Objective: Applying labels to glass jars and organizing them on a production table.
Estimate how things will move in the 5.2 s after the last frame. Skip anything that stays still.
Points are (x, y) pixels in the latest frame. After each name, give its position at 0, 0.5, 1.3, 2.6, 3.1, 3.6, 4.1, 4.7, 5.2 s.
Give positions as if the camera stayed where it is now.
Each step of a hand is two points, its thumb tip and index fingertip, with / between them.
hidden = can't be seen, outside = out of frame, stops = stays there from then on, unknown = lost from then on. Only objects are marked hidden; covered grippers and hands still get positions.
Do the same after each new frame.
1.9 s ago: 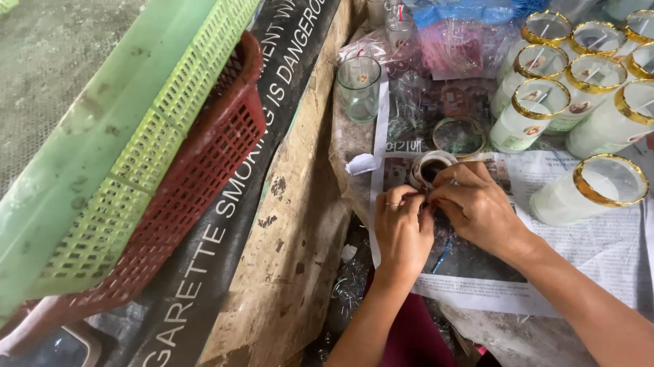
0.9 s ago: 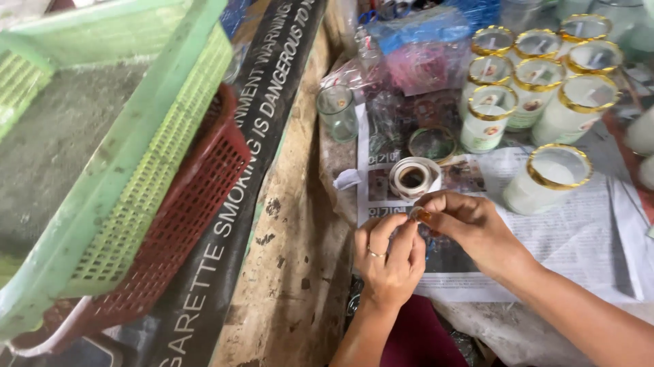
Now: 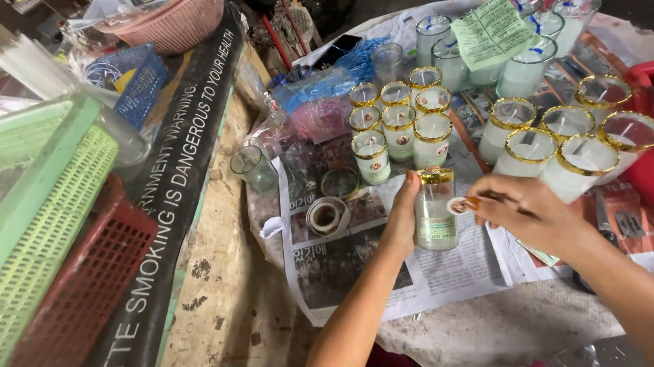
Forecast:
gold-rimmed glass candle jar: (436, 209) (432, 216) (433, 217) (415, 154) (409, 155) stops
gold-rimmed glass candle jar: (506, 128) (506, 128) (506, 128) (506, 128) (506, 128) (506, 128) (506, 128) (522, 86) (460, 214)
small round picture sticker: (460, 205) (434, 210) (435, 209) hidden (410, 169) stops
left hand: (412, 174)/(444, 185) (406, 179)/(432, 176) (409, 181)/(436, 184) (356, 179)/(387, 161) (344, 193)/(411, 162) (349, 193)/(422, 167) (344, 197)/(419, 174) (347, 182)/(394, 155) (420, 184)/(435, 179)
right hand: (477, 205)/(465, 208) (442, 204)/(446, 215) (440, 211)/(451, 193) (404, 167)/(415, 128) (436, 209)/(423, 200) (431, 212)/(422, 210) (427, 185)/(430, 182) (515, 109)/(530, 45) (473, 231)/(450, 174)

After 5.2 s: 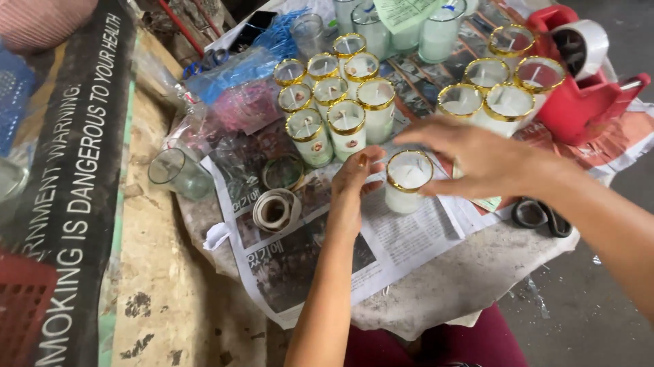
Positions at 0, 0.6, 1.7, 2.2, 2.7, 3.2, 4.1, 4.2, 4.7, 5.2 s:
gold-rimmed glass candle jar: (408, 181) (409, 183) (387, 168) (390, 166) (387, 164) (382, 168) (380, 167) (384, 166) stops
left hand: (364, 158)/(378, 151) (373, 194)/(384, 161) (356, 167)/(383, 152) (394, 187)/(388, 149) (388, 186)/(372, 146) (387, 189)/(369, 151) (383, 189)/(365, 152) (385, 188)/(370, 151) (394, 187)/(378, 147) (391, 187)/(376, 146)
right hand: (423, 195)/(391, 142) (497, 158)/(473, 166) (413, 186)/(402, 165) (419, 182)/(412, 156) (490, 180)/(483, 147) (639, 80)/(628, 85) (609, 139)/(592, 133) (645, 145)/(611, 132) (413, 182)/(430, 191) (411, 180)/(417, 185)

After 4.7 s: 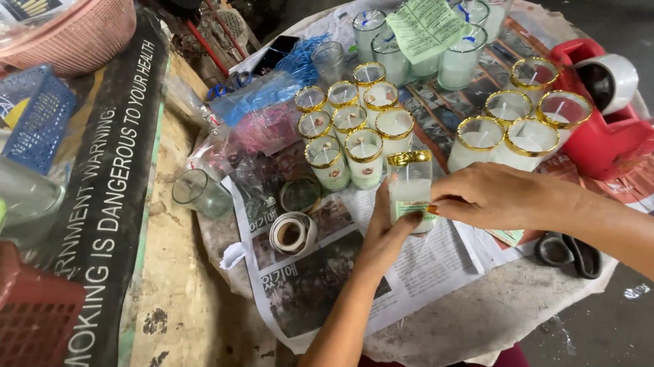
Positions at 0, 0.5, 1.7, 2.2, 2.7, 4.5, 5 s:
gold-rimmed glass candle jar: (412, 192) (413, 191) (406, 199) (414, 198) (442, 196) (429, 175) (422, 188)
small green paper label: (413, 210) (413, 206) (412, 212) (418, 213) (433, 213) hidden hidden
left hand: (418, 211)/(402, 170) (414, 211)/(399, 168) (410, 216)/(410, 186) (420, 217)/(411, 180) (424, 209)/(419, 176) (412, 215)/(397, 164) (266, 253)/(268, 239)
right hand: (437, 207)/(455, 217) (434, 203)/(441, 209) outside outside (521, 207)/(496, 202) (425, 199)/(440, 177) (370, 245)/(367, 237)

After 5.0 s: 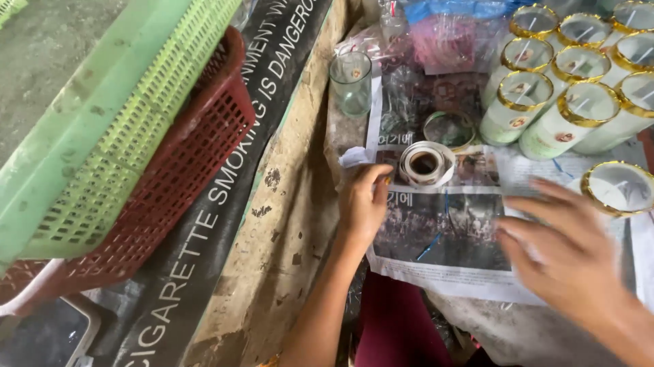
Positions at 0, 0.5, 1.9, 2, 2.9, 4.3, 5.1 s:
gold-rimmed glass candle jar: (613, 194) (613, 194) (613, 194) (613, 194) (613, 194) (569, 214) (593, 208)
small round picture sticker: hidden hidden hidden hidden (448, 197) (584, 208) hidden
small green paper label: hidden hidden hidden hidden hidden (576, 236) (588, 244)
left hand: (382, 182)/(392, 169) (383, 185)/(391, 172) (412, 193)/(412, 190) (411, 194)/(411, 189) (449, 211)/(454, 207) (575, 168)/(596, 184) (631, 199)/(630, 165)
right hand: (505, 231)/(505, 221) (438, 188)/(438, 184) (434, 190)/(422, 190) (435, 189)/(423, 189) (459, 201)/(454, 208) (608, 212)/(600, 219) (602, 226)/(620, 177)

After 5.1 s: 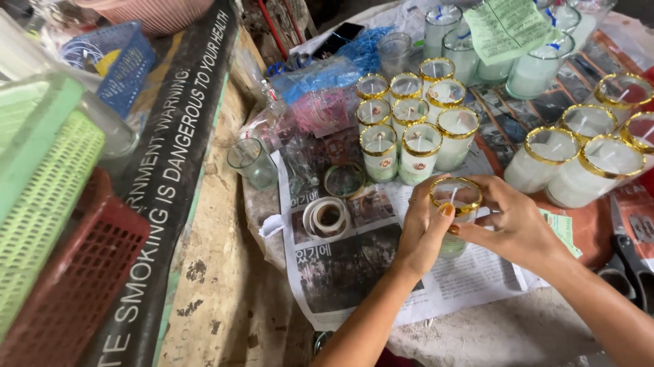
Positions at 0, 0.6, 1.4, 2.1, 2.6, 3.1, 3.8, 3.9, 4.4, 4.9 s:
gold-rimmed glass candle jar: (453, 212) (497, 57) (472, 87) stops
gold-rimmed glass candle jar: (619, 97) (619, 97) (619, 97) (600, 94) (477, 203) (462, 222) (460, 212) (445, 200) stops
small green paper label: (452, 245) (491, 86) hidden hidden hidden hidden hidden hidden hidden hidden
small green paper label: hidden hidden hidden hidden hidden (547, 231) (546, 224) (525, 239) (457, 223) (449, 216)
left hand: (449, 205)/(453, 176) (432, 199)/(438, 183) (436, 197)/(438, 183) (436, 203)/(434, 185) (407, 191)/(407, 172) (419, 192)/(420, 176) (467, 236)/(454, 196) (447, 211)/(444, 183) (441, 210)/(441, 176) (451, 220)/(427, 181)
right hand: (459, 225)/(460, 182) (488, 67)/(515, 5) (566, 48)/(558, 20) (586, 90)/(615, 43) (483, 207)/(471, 164) (566, 241)/(534, 225) (575, 223)/(566, 219) (552, 233)/(541, 227) (472, 217)/(476, 221) (522, 218)/(520, 211)

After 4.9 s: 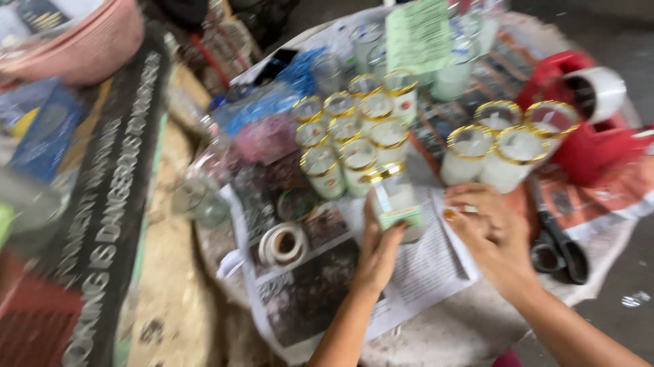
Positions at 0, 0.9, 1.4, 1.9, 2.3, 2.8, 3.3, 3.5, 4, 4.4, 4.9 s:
gold-rimmed glass candle jar: (394, 202) (376, 201) (384, 201) (392, 203) (396, 206) (408, 213) (400, 211) (403, 212) (421, 216) (421, 218) (427, 219)
small green paper label: (400, 218) (381, 221) (391, 219) (398, 221) (397, 221) (404, 228) (397, 225) (399, 227) (419, 231) (426, 229) (433, 227)
left hand: (401, 221)/(375, 189) (383, 223)/(361, 190) (391, 222)/(367, 187) (400, 224)/(373, 185) (398, 225)/(387, 191) (402, 232)/(406, 203) (397, 229)/(392, 193) (399, 230)/(394, 194) (411, 228)/(405, 189) (407, 223)/(419, 192) (421, 240)/(418, 188)
right hand: (460, 209)/(458, 203) outside (601, 199)/(581, 189) (416, 210)/(440, 214) (419, 218)/(430, 202) outside outside/(650, 126) outside/(647, 149) (597, 182)/(582, 183) (434, 220)/(429, 225) (435, 218)/(417, 198)

